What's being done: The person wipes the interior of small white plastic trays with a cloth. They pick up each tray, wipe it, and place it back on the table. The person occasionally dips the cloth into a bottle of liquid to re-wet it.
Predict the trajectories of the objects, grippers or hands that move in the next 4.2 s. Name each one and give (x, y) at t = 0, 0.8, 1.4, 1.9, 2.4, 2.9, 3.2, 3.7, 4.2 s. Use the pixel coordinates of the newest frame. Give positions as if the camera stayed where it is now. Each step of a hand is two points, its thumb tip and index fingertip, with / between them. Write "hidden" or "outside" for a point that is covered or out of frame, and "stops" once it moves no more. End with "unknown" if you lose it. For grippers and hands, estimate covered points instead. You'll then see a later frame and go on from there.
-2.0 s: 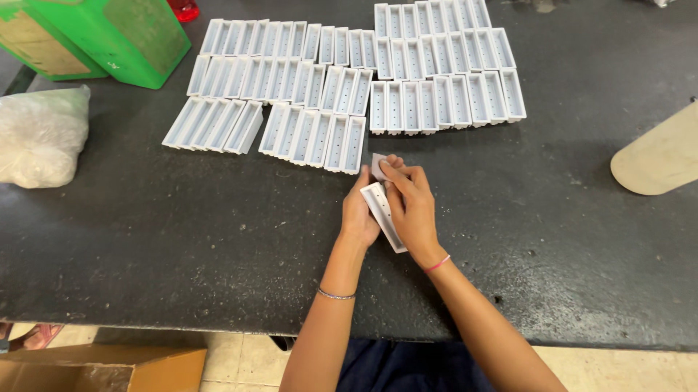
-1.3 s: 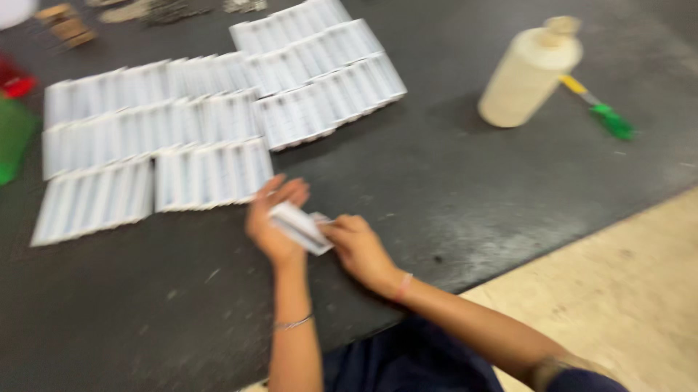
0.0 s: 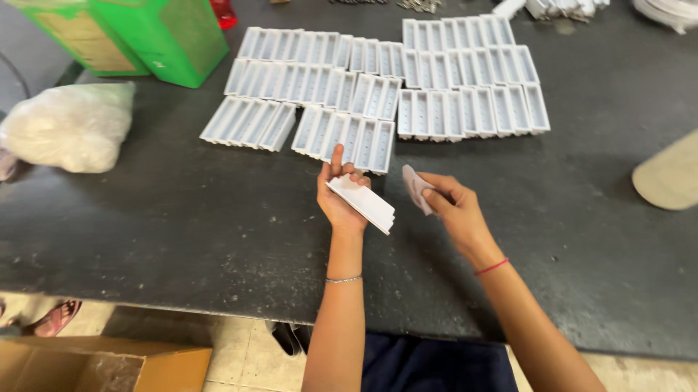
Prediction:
white plastic tray: (361, 203) (417, 187) (382, 183) (393, 184) (394, 178) (373, 176) (363, 176) (345, 180) (290, 176)
small pale cloth: (417, 187) (424, 176) (430, 168) (420, 167) (406, 179) (443, 192) (461, 146) (453, 158) (454, 156)
left hand: (324, 166)/(338, 147) (410, 174)/(414, 146) (373, 160)/(376, 156) (381, 164)/(383, 149) (379, 165)/(392, 152) (345, 158)/(372, 147) (329, 157)/(365, 144) (329, 159)/(350, 155) (265, 162)/(272, 159)
right hand: (423, 192)/(415, 176) (422, 187)/(411, 177) (438, 175)/(439, 158) (427, 179)/(429, 158) (407, 204)/(406, 176) (456, 206)/(448, 186) (469, 150)/(468, 132) (460, 164)/(461, 147) (462, 161)/(461, 145)

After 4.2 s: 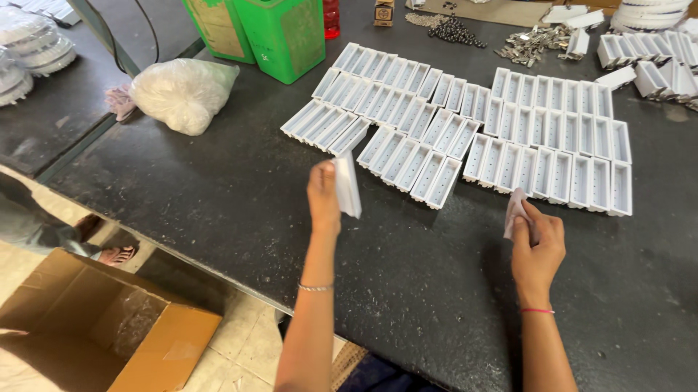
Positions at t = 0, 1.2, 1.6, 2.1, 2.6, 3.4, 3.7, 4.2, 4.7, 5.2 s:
white plastic tray: (347, 184) (358, 147) (360, 141) (352, 136) stops
small pale cloth: (515, 212) (522, 212) (524, 211) (527, 211) (534, 214) (537, 214) (539, 215) (555, 214) (584, 219) (600, 228)
left hand: (328, 165)/(335, 164) (353, 172)/(340, 158) (350, 164)/(340, 151) (352, 166)/(343, 149) (349, 133)/(310, 135) (335, 127)/(295, 128) (336, 132)/(298, 134) (319, 141)/(294, 135) (337, 153)/(318, 140) (452, 197)/(450, 173)
right hand: (522, 220)/(526, 203) (529, 220)/(535, 204) (530, 220)/(536, 203) (534, 220)/(543, 205) (539, 221)/(546, 208) (542, 223)/(550, 208) (544, 221)/(552, 208) (559, 222)/(569, 208) (591, 229)/(602, 217) (608, 236)/(616, 225)

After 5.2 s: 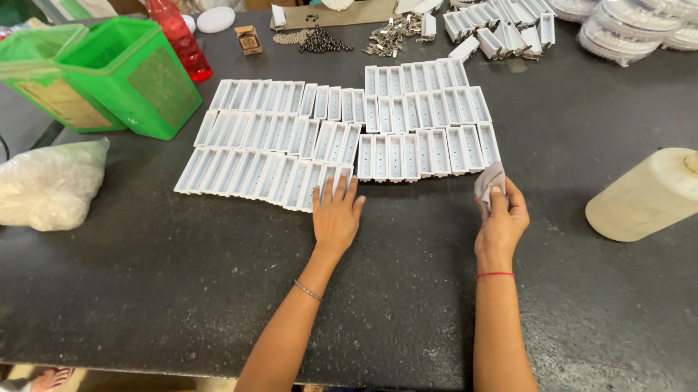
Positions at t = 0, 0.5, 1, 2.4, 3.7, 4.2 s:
small pale cloth: (489, 184) (479, 182) (485, 183) (458, 189) (451, 189) (482, 187)
white plastic tray: (342, 183) (345, 169) (343, 179) stops
white plastic tray: (326, 184) (329, 170) (329, 178) stops
left hand: (362, 198)/(353, 176) (354, 186)/(348, 164) (406, 186)/(393, 155) (390, 209)/(383, 193) stops
right hand: (496, 188)/(499, 177) (487, 187)/(489, 176) (491, 188)/(494, 177) (463, 192)/(466, 181) (457, 191)/(457, 180) (486, 190)/(490, 179)

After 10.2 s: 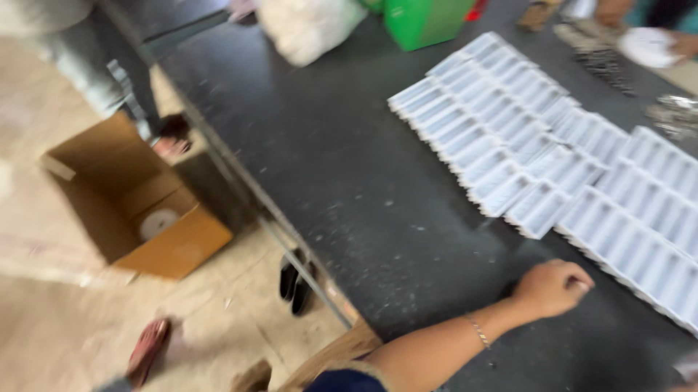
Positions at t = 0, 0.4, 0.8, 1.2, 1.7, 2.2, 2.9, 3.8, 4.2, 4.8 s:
small pale cloth: (687, 372) outside outside outside (696, 364) outside outside outside outside outside
left hand: (589, 284)/(589, 285) (572, 286)/(574, 285) (569, 285)/(571, 285) (567, 287)/(570, 286) (569, 278)/(568, 276) (553, 269)/(556, 268) (550, 274)/(555, 272) (561, 277)/(564, 275) stops
right hand: (681, 361)/outside outside outside outside outside outside outside outside outside outside

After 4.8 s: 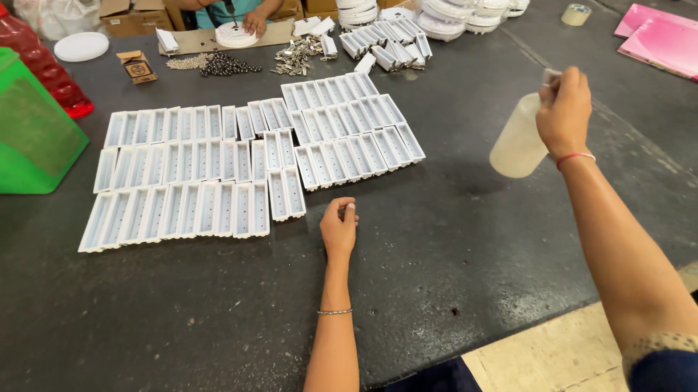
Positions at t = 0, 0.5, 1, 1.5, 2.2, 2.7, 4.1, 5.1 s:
small pale cloth: (551, 81) (555, 112) (440, 139) (419, 139) (358, 209) (396, 188) (398, 195) (371, 221)
off-white plastic bottle: (522, 134) (525, 160) stops
white plastic tray: (410, 142) (410, 142) (410, 142) (410, 141) (349, 216) (367, 217) (382, 228) (366, 219)
left hand: (351, 204)/(352, 200) (353, 203)/(353, 199) (360, 206)/(360, 201) (360, 203)/(361, 200) (325, 202)/(344, 200) (352, 192)/(365, 190) (376, 201)/(380, 197) (354, 195)/(359, 189)
right hand: (545, 86)/(556, 84) (567, 116)/(565, 113) (443, 136)/(442, 128) (416, 136)/(416, 125) (366, 225)/(357, 208) (403, 194)/(401, 177) (397, 197)/(399, 186) (383, 226)/(374, 219)

